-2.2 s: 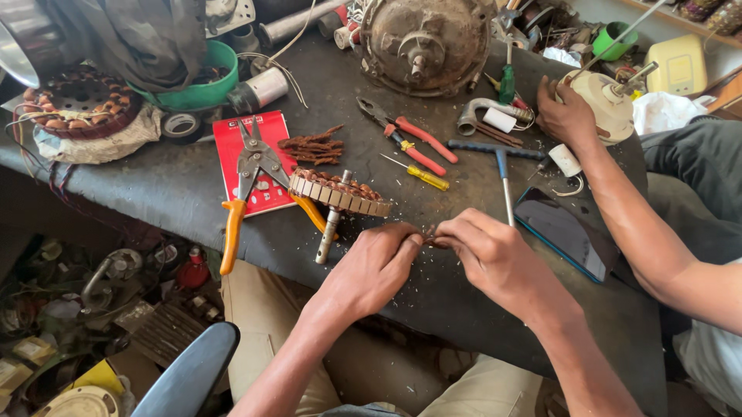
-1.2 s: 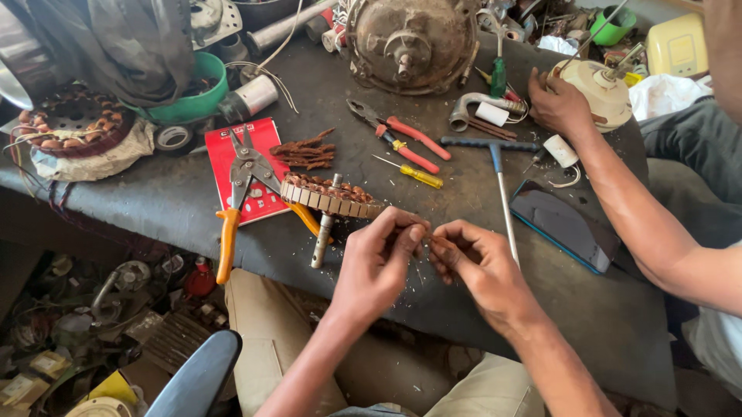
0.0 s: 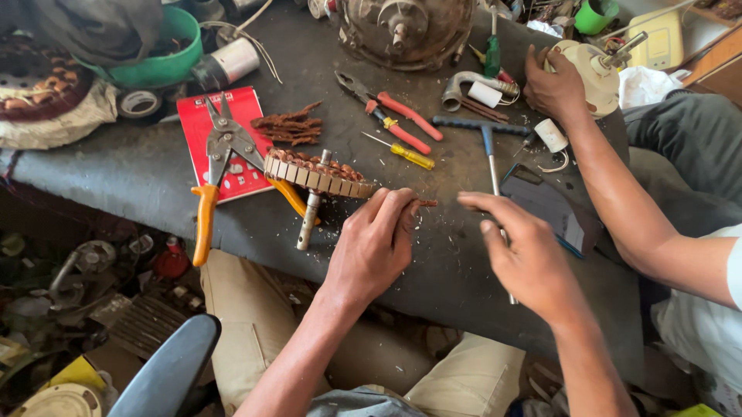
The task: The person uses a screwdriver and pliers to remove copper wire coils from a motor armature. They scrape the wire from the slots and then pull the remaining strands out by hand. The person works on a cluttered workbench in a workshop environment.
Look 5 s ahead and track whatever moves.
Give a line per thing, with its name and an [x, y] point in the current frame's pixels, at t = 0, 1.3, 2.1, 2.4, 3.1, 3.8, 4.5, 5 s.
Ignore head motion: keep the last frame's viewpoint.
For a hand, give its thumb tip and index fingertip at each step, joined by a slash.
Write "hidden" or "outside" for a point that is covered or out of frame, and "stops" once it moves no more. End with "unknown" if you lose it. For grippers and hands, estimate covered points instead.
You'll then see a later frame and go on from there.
twisted copper wire bundle: [421, 204] [387, 215] stops
left hand: [414, 208]/[414, 196] [366, 218]/[368, 209] [371, 218]/[371, 208] [371, 219]/[373, 209] stops
right hand: [481, 227]/[467, 197] [450, 217]/[426, 187] [460, 243]/[439, 207] [453, 230]/[414, 194] [425, 249]/[425, 228] [425, 242]/[408, 207] [439, 234]/[427, 203] [437, 235]/[421, 221]

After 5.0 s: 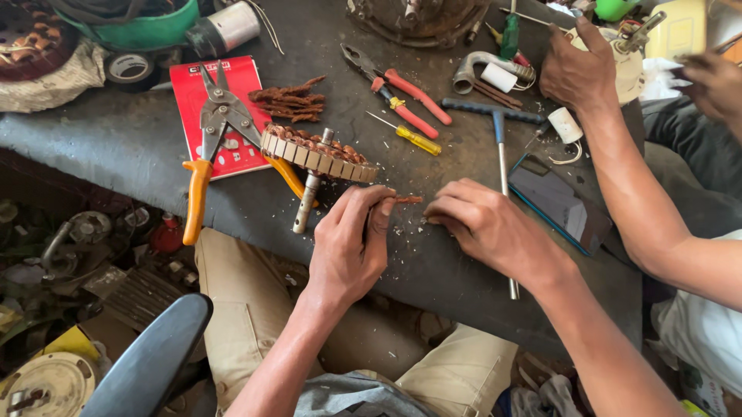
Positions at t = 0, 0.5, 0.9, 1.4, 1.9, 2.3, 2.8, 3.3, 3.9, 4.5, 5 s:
twisted copper wire bundle: [402, 199] [407, 204] [405, 202] [411, 205] [427, 211] [431, 212] [442, 216] [432, 202] [433, 203] [455, 206] [443, 216]
left hand: [387, 204]/[387, 191] [391, 205]/[389, 192] [391, 205]/[390, 191] [399, 203]/[396, 193] [411, 205]/[421, 201] [425, 210]/[427, 200] [428, 210]/[433, 207] [413, 198]/[425, 195] [423, 210]/[426, 202] [430, 217]/[447, 202] [432, 216]/[431, 214]
right hand: [445, 225]/[431, 209] [430, 219]/[426, 203] [428, 224]/[420, 206] [452, 217]/[451, 207] [461, 219]/[444, 204] [451, 221]/[441, 206] [446, 208]/[441, 199] [441, 214]/[442, 181] [439, 205]/[437, 200] [482, 204]/[463, 191] [446, 223]/[457, 219]

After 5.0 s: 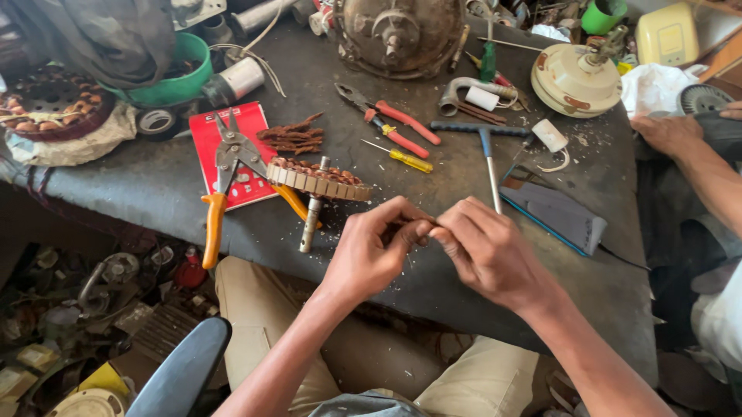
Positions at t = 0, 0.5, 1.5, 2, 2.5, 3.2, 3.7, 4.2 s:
twisted copper wire bundle: [431, 225] [441, 234] [442, 241] [447, 249] [429, 251] [447, 258] [436, 256] [428, 260]
left hand: [422, 226]/[421, 224] [415, 241]/[431, 229] [426, 235]/[426, 239] [420, 262]/[440, 253] [416, 241]/[416, 249] [419, 254]/[421, 254] [418, 256]/[419, 250] [422, 250]/[413, 257]
right hand: [435, 230]/[444, 226] [467, 225]/[445, 232] [443, 262]/[448, 224] [449, 242]/[445, 261] [440, 262]/[441, 239] [444, 274]/[453, 243] [445, 277]/[444, 257] [448, 262]/[448, 282]

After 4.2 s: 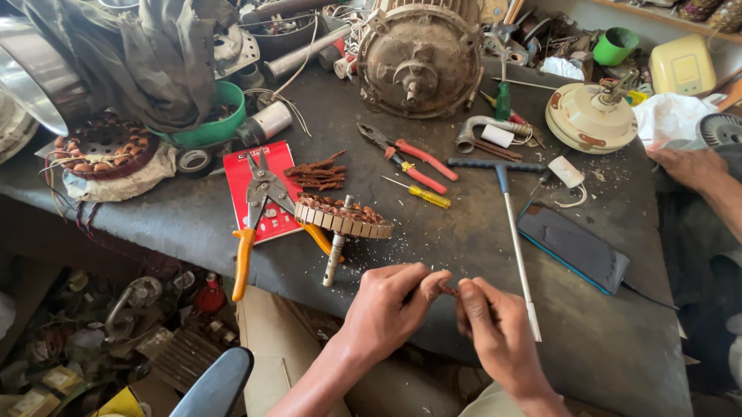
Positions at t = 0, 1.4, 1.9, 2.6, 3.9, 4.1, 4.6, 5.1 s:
twisted copper wire bundle: [449, 290] [439, 285] [452, 293] [460, 296] [362, 192] stops
round motor armature with shaft: [343, 218] [343, 218] [343, 218] [343, 218] [343, 218] [343, 218] [343, 218] [368, 237]
left hand: [442, 279]/[434, 286] [430, 272]/[431, 263] [429, 293]/[444, 280] [435, 295]/[448, 283] [504, 309]/[507, 266] [447, 291]/[470, 243] [368, 251]/[326, 209] [410, 290]/[407, 269]
right hand: [467, 291]/[467, 310] [452, 293]/[456, 278] [460, 294]/[465, 288] [466, 296]/[467, 292] [546, 306]/[522, 250] [484, 306]/[477, 253] [444, 300]/[449, 273] [432, 301]/[435, 278]

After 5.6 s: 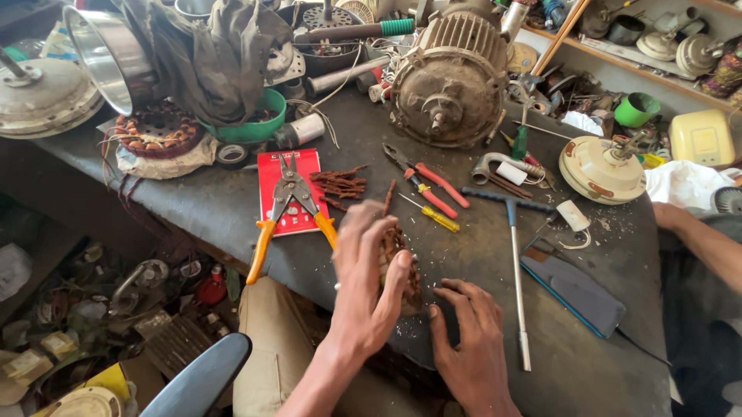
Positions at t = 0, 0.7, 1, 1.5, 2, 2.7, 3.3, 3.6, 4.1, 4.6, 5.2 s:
round motor armature with shaft: [394, 262] [432, 247] [418, 230] [420, 208] [417, 261] [418, 270] [420, 260] [420, 254] [414, 253] [417, 250] [423, 253]
small yellow-handled screwdriver: [431, 213] [431, 213] [431, 213] [431, 213] [431, 213] [431, 213] [467, 240] [475, 303] [480, 311] [489, 284] [464, 283]
left hand: [403, 262]/[383, 222] [442, 256]/[432, 219] [411, 201]/[406, 196] [392, 167]/[406, 171] [389, 227]/[386, 216] [415, 289]/[398, 233] [431, 309]/[401, 230] [438, 294]/[398, 224] [451, 291]/[405, 227] [444, 291]/[413, 225] [441, 295]/[431, 221]
right hand: [434, 311]/[440, 289] [456, 284]/[466, 261] [448, 250]/[457, 227] [456, 236]/[466, 205] [460, 261]/[460, 244] [462, 243]/[460, 234] [484, 243]/[486, 235] [486, 322]/[501, 314] [477, 326]/[488, 311] [477, 295]/[487, 286] [453, 306]/[459, 289]

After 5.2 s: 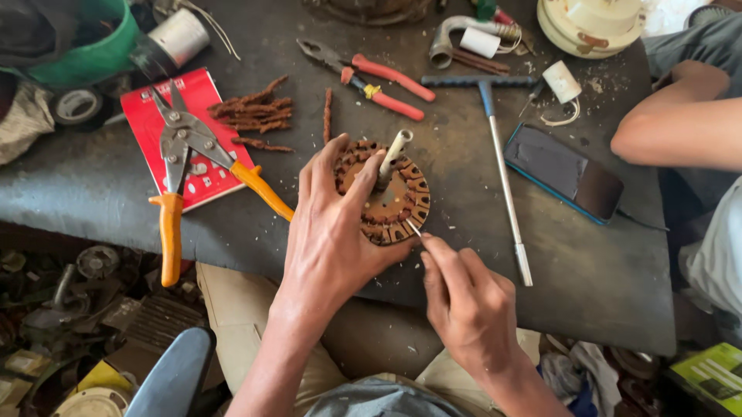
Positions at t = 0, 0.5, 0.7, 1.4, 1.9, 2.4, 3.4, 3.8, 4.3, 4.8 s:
round motor armature with shaft: [378, 192] [373, 194] [369, 194] [371, 200] [374, 201] [366, 208] [376, 198] stops
small yellow-handled screwdriver: [434, 248] [398, 259] [407, 280] [419, 291] [428, 328] [428, 382] [398, 302] [416, 330] [423, 326] [401, 329]
left hand: [408, 247]/[377, 155] [402, 247]/[374, 170] [404, 248]/[375, 164] [393, 256]/[375, 174] [397, 261]/[379, 174] [387, 271]/[375, 180] [389, 258]/[378, 174] [395, 261]/[367, 174] [396, 260]/[360, 172] [406, 243]/[366, 165]
right hand: [426, 258]/[430, 238] [413, 244]/[420, 231] [428, 249]/[436, 234] [421, 250]/[424, 236] [424, 246]/[432, 231] [420, 282]/[426, 265] [400, 260]/[408, 253] [421, 273]/[425, 252] [422, 262]/[423, 242] [409, 258]/[410, 240]

